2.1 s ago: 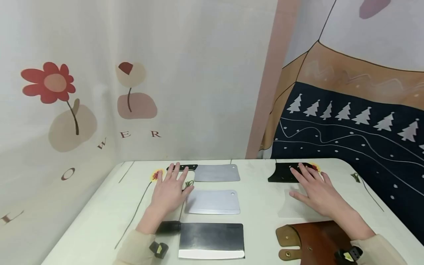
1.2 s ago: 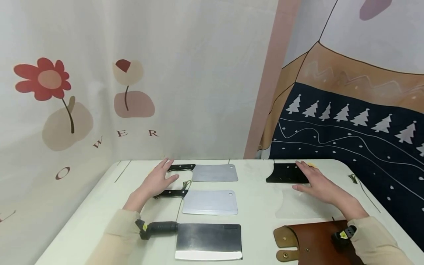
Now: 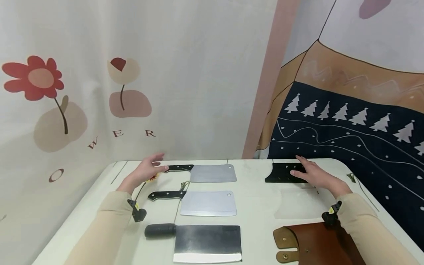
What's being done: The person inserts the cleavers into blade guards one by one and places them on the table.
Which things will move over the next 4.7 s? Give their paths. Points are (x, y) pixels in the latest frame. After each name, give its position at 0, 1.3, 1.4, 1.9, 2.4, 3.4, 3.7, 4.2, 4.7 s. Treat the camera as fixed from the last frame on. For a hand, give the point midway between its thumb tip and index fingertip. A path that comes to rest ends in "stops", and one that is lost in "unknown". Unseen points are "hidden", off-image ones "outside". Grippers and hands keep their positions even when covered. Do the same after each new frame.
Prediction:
black blade guard: (288, 173) (286, 173) (286, 173) (286, 174) (288, 173) (285, 176) (281, 181) (271, 187) (268, 189)
left hand: (160, 161) (167, 171) (168, 172) (167, 175) (168, 173) (164, 172) (164, 175) (167, 175) (168, 174)
right hand: (288, 165) (284, 173) (285, 173) (285, 174) (287, 174) (282, 177) (279, 181) (269, 187) (265, 189)

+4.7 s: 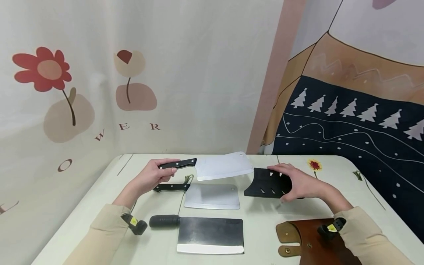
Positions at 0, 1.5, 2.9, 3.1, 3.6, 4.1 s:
gray cleaver with black riveted handle: (213, 167) (217, 165) (214, 189) (214, 189) (216, 182) (213, 183)
black blade guard: (272, 184) (269, 174) (272, 192) (273, 192) (271, 186) (268, 186)
left hand: (172, 168) (179, 169) (177, 180) (177, 179) stops
right hand: (268, 185) (269, 174) (271, 190) (271, 190) (271, 185) (268, 185)

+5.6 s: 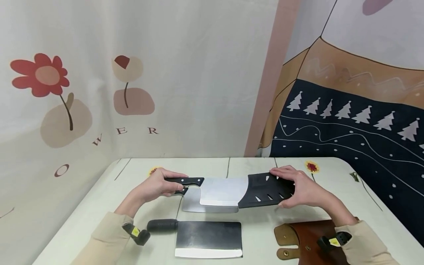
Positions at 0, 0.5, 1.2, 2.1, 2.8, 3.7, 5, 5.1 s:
black blade guard: (268, 190) (266, 187) (262, 187) (263, 187) (259, 193) (261, 188) (257, 195) (256, 196)
left hand: (180, 184) (182, 182) (177, 183) (183, 179) (180, 187) (184, 184) (186, 190) (186, 190)
right hand: (268, 188) (266, 187) (263, 188) (264, 189) (259, 193) (260, 189) (256, 194) (255, 195)

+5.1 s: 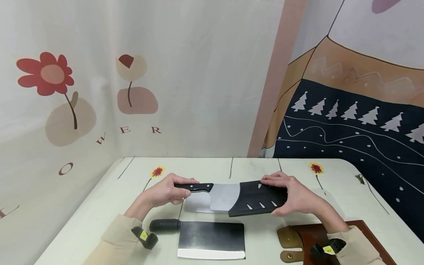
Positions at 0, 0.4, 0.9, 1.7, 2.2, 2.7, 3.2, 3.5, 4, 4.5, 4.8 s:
gray cleaver with black riveted handle: (226, 195) (227, 190) (234, 190) (234, 191) (235, 192) (236, 191) (239, 190) (239, 185) (242, 172) (239, 168) (239, 169)
black blade guard: (260, 197) (260, 193) (263, 192) (257, 193) (255, 193) (253, 195) (253, 194) (252, 188) (254, 175) (250, 170) (251, 170)
left hand: (189, 190) (192, 186) (197, 188) (198, 187) (198, 189) (200, 186) (205, 185) (206, 180) (205, 166) stops
right hand: (259, 196) (259, 192) (262, 192) (257, 193) (255, 194) (253, 195) (254, 195) (253, 188) (254, 175) (248, 171) (248, 171)

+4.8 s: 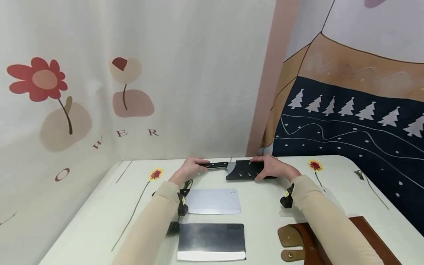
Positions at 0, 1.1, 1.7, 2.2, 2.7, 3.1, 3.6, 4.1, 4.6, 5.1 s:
translucent white blade guard: (323, 200) (323, 200) (323, 200) (323, 200) (323, 200) (323, 200) (308, 205) (301, 204) (294, 197) (286, 195)
left hand: (202, 166) (194, 161) (169, 177) (165, 187) (162, 193) (160, 194) (162, 195) (160, 196) (163, 196) (164, 191)
right hand: (247, 171) (258, 169) (288, 191) (305, 203) (301, 203) (301, 204) (301, 203) (296, 201) (290, 194) (283, 193)

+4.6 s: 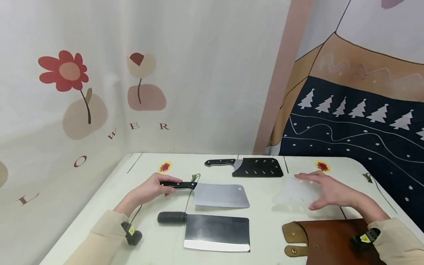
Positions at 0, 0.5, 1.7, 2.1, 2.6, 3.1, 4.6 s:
shiny cleaver with black riveted handle: (211, 194) (213, 187) (219, 176) (219, 175) (221, 171) (222, 170) (219, 178)
translucent white blade guard: (300, 193) (292, 190) (280, 193) (280, 194) (278, 185) stops
left hand: (171, 187) (173, 182) (178, 176) (179, 175) stops
right hand: (295, 192) (289, 190) (276, 194) (275, 194) (275, 186) stops

